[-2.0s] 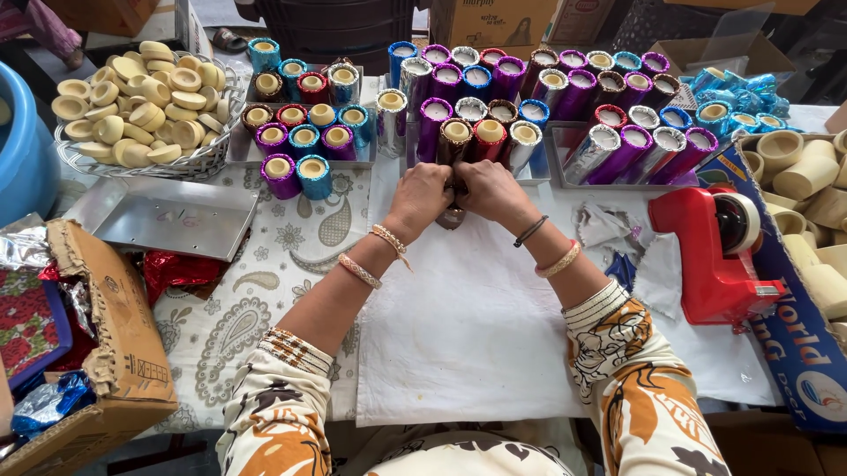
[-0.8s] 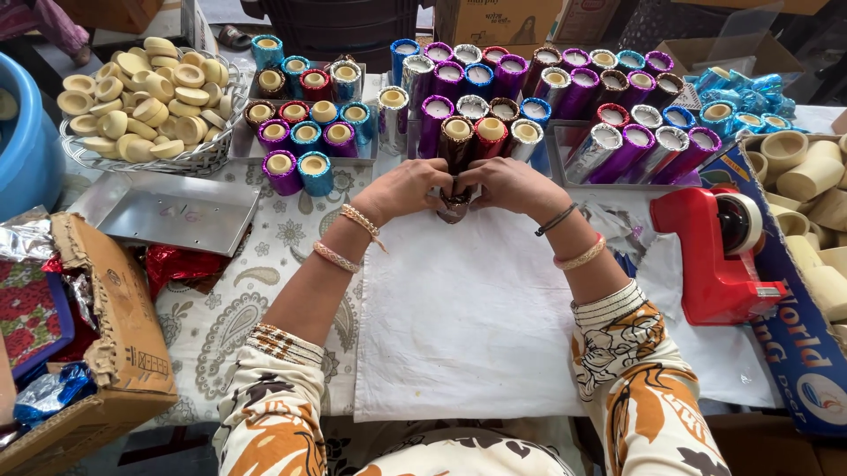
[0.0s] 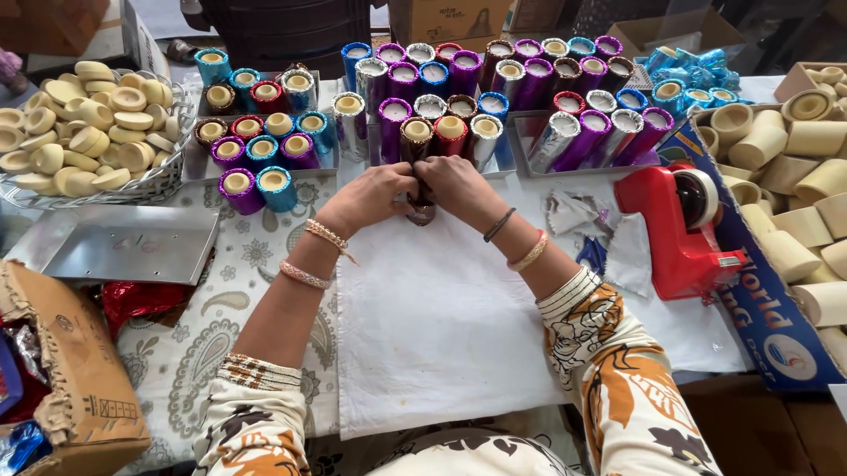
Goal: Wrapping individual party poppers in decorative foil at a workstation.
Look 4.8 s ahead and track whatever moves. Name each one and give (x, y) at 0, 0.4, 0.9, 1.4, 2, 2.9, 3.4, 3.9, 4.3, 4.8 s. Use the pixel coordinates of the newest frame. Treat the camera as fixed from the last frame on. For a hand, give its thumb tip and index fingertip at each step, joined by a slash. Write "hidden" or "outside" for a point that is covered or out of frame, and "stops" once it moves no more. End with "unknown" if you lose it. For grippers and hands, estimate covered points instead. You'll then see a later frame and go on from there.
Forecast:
right hand: (424, 187)/(428, 179) (427, 185)/(431, 175) (442, 210)/(429, 194) (439, 206)/(431, 198) (438, 202)/(432, 200) (440, 170)/(434, 172) (430, 188)/(435, 180) (431, 185)/(437, 180) (431, 188)/(438, 180) (434, 190)/(431, 180)

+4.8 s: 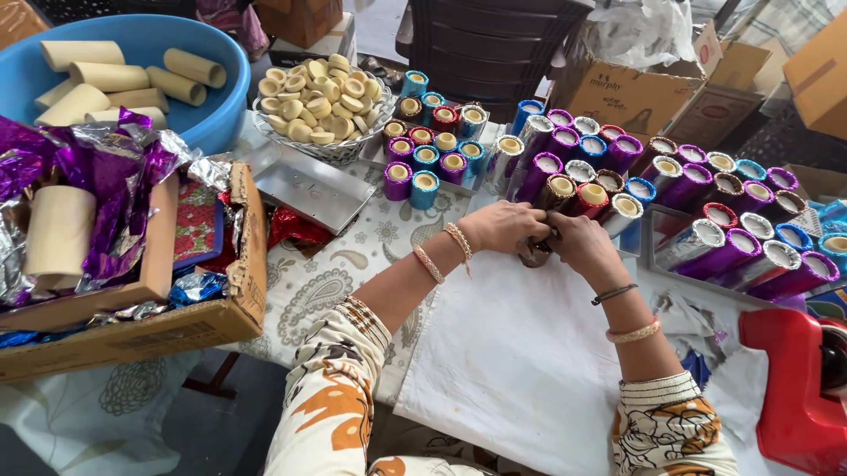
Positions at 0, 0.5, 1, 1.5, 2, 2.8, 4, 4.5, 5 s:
round cream cap: hidden hidden hidden hidden (488, 144) (563, 247) (548, 226) (541, 239) (542, 241)
white wiping rag: (701, 337) (701, 337) (701, 337) (701, 337) (687, 316) (590, 250) (640, 278) (667, 285) (667, 285)
left hand: (526, 249)/(535, 239) (494, 196)/(492, 186) (276, 93)/(276, 98) (270, 93)/(259, 82) (499, 157)/(497, 131) (565, 239)/(569, 237) (547, 238)/(543, 218) (539, 250)/(535, 237) (531, 250)/(542, 243)
right hand: (547, 239)/(548, 229) (546, 237)/(557, 236) (565, 241)/(576, 247) (634, 237)/(650, 239) (694, 330)/(697, 306) (570, 262)/(574, 249) (660, 249)/(663, 253) (597, 251)/(598, 247) (560, 270)/(552, 247)

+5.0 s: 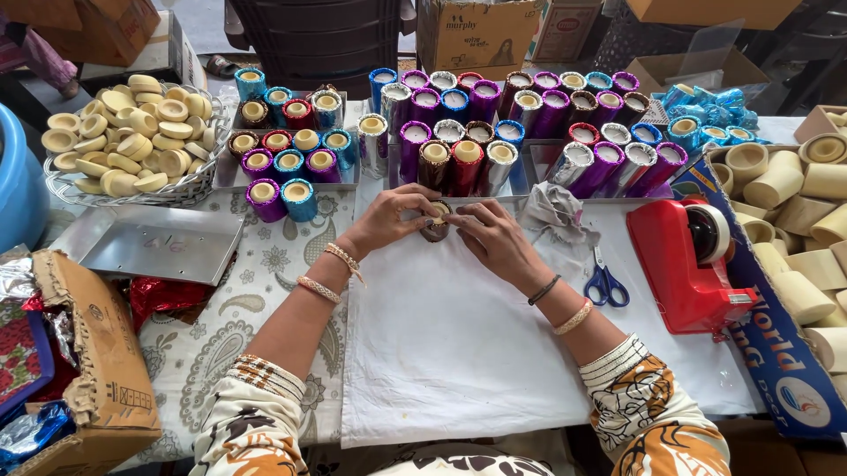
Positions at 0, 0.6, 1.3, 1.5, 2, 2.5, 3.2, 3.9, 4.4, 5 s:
short brown foil-wrapped tube: (435, 222) (438, 223) (440, 221) (430, 217) (430, 220) (442, 219) (341, 195) stops
round cream cap: (437, 213) (439, 215) (440, 216) (430, 210) (430, 215) (391, 203) (340, 187) stops
white wiping rag: (556, 222) (556, 222) (556, 222) (556, 222) (556, 222) (556, 222) (556, 222) (556, 222) (581, 227) (554, 231)
left hand: (430, 224)/(438, 215) (423, 220)/(443, 208) (446, 243)/(444, 182) (423, 230)/(444, 177) (431, 234)/(420, 197) (444, 234)/(425, 188) (347, 204)/(334, 175) (364, 208)/(373, 186) (465, 315)/(456, 291) (459, 400)/(458, 376)
right hand: (463, 236)/(446, 217) (456, 238)/(448, 209) (459, 238)/(450, 205) (458, 240)/(446, 212) (455, 250)/(444, 214) (454, 252)/(444, 213) (455, 246)/(445, 216) (480, 236)/(474, 224) (590, 239)/(596, 229) (550, 219)/(544, 204)

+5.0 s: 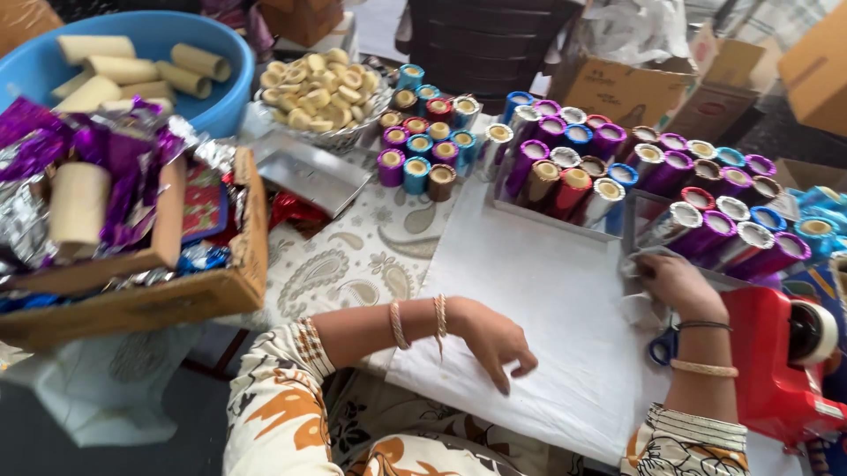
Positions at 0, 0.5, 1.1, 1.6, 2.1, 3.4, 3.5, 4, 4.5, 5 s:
white wiping rag: (642, 284) (672, 274) (673, 289) (673, 289) (673, 289) (517, 265) (523, 269) (535, 251) (524, 267) (560, 271)
short bare cream tube: hidden hidden hidden outside (520, 255) hidden hidden (519, 274) (520, 278) (521, 281)
left hand: (504, 396)/(508, 376) (486, 277)/(481, 269) (510, 265)/(501, 267) (510, 266)/(501, 264) (531, 269)/(537, 245) (531, 278)/(542, 250) (522, 295)/(541, 250) (522, 296)/(526, 277) (531, 279)/(531, 248) (520, 306)/(533, 281)
right hand: (640, 273)/(638, 259) (681, 261)/(698, 248) outside (835, 255)/outside (531, 294)/(530, 243) (533, 267)/(532, 257) (534, 268)/(533, 255) (534, 287)/(523, 266) (522, 271)/(537, 251) (559, 279)/(563, 265)

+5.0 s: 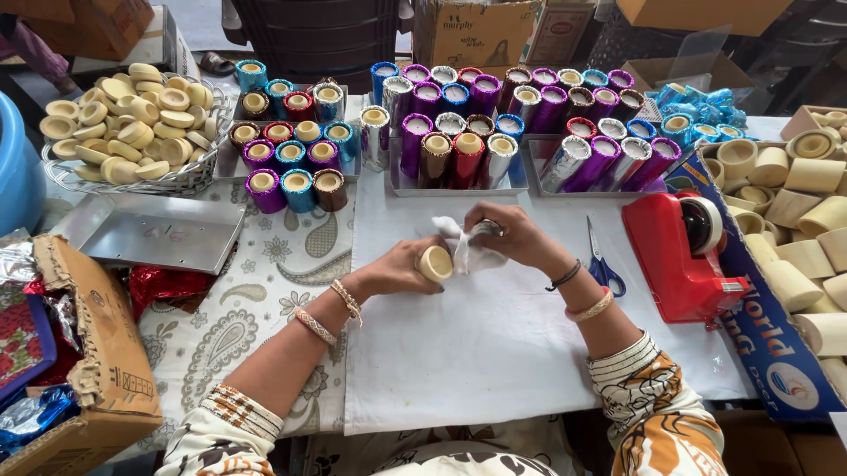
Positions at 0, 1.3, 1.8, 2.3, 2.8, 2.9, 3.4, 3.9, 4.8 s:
white wiping rag: (466, 243) (427, 224) (472, 206) (483, 211) (545, 224) (537, 228) (537, 229) (534, 231) (541, 241)
short bare cream tube: (434, 264) hidden (459, 256) (439, 229) (429, 225) (426, 224) (416, 231) stops
stack of red and brown foil sheets: (167, 288) (167, 288) (167, 288) (167, 288) (167, 288) (167, 288) (167, 288) (132, 291) (206, 291)
left hand: (440, 291)/(446, 260) (411, 224)/(430, 211) (463, 271)/(467, 236) (453, 250)/(438, 211) (437, 256)/(427, 205) (434, 253)/(423, 205) (224, 282)/(235, 276) (181, 296)/(180, 285) (154, 277)/(154, 271)
right hand: (468, 251)/(467, 237) (422, 274)/(415, 232) (473, 225)/(449, 222) (487, 215)/(508, 245) (542, 228)/(550, 218) (530, 223)/(548, 222) (533, 216)/(545, 225) (530, 218)/(542, 222) (521, 224)/(547, 211)

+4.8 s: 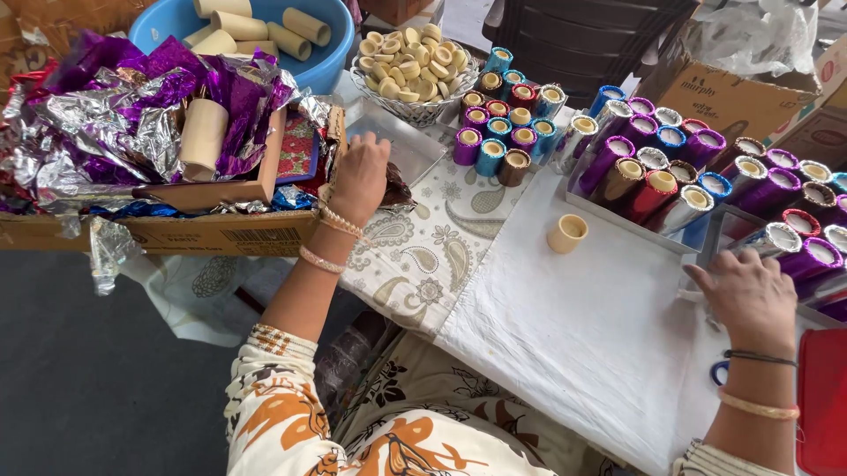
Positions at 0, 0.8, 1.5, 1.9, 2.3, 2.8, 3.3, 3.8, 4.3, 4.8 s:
white wiping rag: (699, 294) (743, 281) stops
silver-backed foil sheet: hidden (395, 173) (402, 147) (444, 134) (479, 180) (431, 201) (432, 209) (439, 214) (545, 198) (632, 205)
stack of red and brown foil sheets: (393, 189) (381, 169) (389, 181) (379, 178) (381, 181) (379, 175) (368, 164) (370, 170) (391, 159) (391, 159)
left hand: (376, 157)/(378, 154) (400, 180)/(391, 171) (399, 206)/(383, 189) (399, 208)/(389, 185) (412, 215)/(391, 182) (383, 193)/(384, 179) (385, 181)/(374, 161) (388, 202)/(380, 182) (528, 164)/(524, 162) (603, 161)/(596, 165)
right hand: (685, 268)/(720, 271) (399, 187)/(392, 156) (423, 149)/(426, 144) (474, 120)/(470, 111) (488, 114)/(465, 132) (427, 166)/(422, 164) (426, 168)/(419, 161) (420, 180)/(418, 159) (541, 163)/(551, 122) (696, 209)/(683, 211)

